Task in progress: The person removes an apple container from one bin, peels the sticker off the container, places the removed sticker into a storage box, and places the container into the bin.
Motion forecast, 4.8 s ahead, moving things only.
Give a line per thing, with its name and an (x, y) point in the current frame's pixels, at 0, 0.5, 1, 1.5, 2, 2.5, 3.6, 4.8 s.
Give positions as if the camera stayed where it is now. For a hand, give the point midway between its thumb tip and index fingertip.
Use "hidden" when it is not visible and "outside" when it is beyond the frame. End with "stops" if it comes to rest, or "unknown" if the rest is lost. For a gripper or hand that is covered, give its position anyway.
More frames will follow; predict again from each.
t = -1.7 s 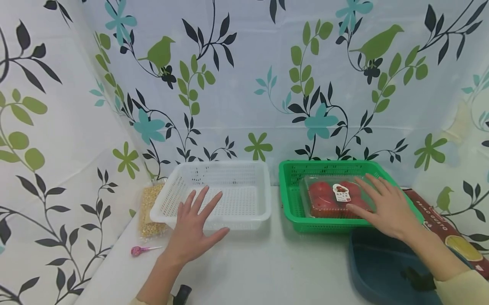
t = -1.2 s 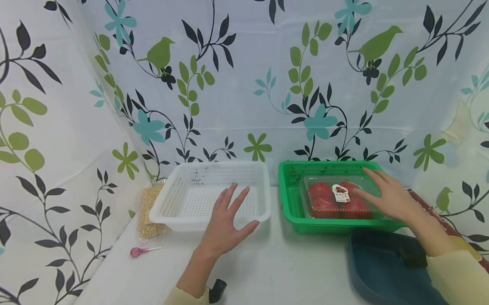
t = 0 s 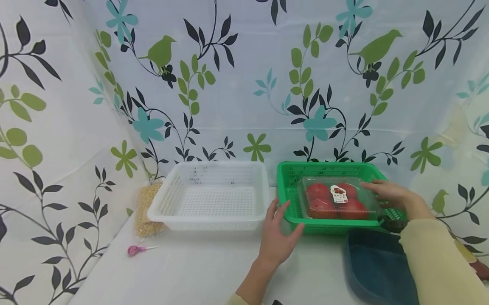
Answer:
clear plastic container of red fruit: (337, 199) (337, 198) (337, 198) (334, 195) (336, 192) (337, 182) (297, 205) (274, 263)
left hand: (292, 211) (293, 215) (293, 216) (293, 216) (293, 216) (291, 213) (245, 210) (224, 259)
right hand: (363, 183) (363, 190) (363, 190) (361, 185) (362, 181) (361, 173) (330, 191) (310, 243)

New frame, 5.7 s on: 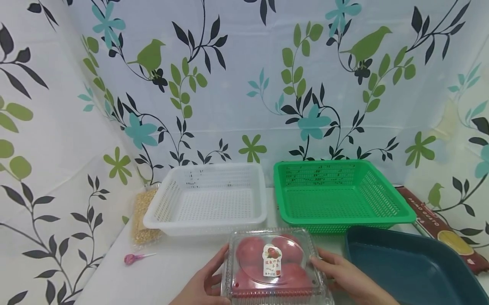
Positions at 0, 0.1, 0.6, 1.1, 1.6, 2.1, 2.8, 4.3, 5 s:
left hand: (227, 266) (226, 265) (226, 245) (234, 240) (236, 243) (237, 245) stops
right hand: (309, 252) (309, 251) (314, 234) (284, 231) (265, 241) (263, 246) (264, 250) (265, 249) (271, 244)

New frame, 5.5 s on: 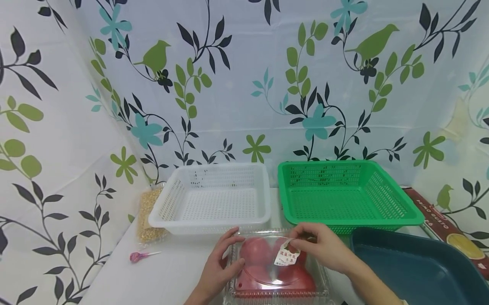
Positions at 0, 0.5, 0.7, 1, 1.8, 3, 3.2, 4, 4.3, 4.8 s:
white and red label sticker: (287, 254) (309, 247) (325, 239) (343, 231) (361, 237) (376, 262) (376, 263) (373, 268) stops
right hand: (287, 242) (309, 236) (325, 228) (342, 222) (361, 229) (371, 253) (370, 254) (358, 235) (336, 234) (314, 238)

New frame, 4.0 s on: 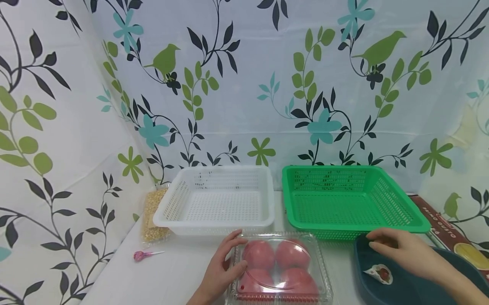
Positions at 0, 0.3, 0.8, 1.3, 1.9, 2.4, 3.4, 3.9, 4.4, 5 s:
clear plastic container of red fruit: (277, 269) (277, 269) (277, 269) (277, 269) (277, 269) (277, 269) (277, 268) (278, 266) (278, 267) (276, 259)
left hand: (243, 249) (243, 249) (243, 249) (242, 247) (235, 243) (233, 252) (230, 254) (230, 251) (228, 248) (224, 239)
right hand: (363, 240) (340, 238) (318, 242) (315, 245) (310, 253) (311, 252) (312, 254) (316, 254) (316, 254) (319, 249)

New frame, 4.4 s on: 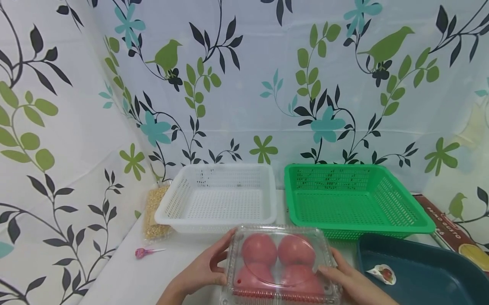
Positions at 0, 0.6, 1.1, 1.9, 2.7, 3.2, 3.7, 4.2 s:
clear plastic container of red fruit: (280, 266) (278, 258) (278, 246) (264, 214) (248, 190) (237, 182) (229, 185) (221, 188)
left hand: (229, 247) (226, 237) (222, 229) (185, 231) (173, 224) (175, 220) stops
right hand: (319, 254) (322, 249) (322, 238) (303, 208) (277, 182) (264, 175) (253, 177) (242, 177)

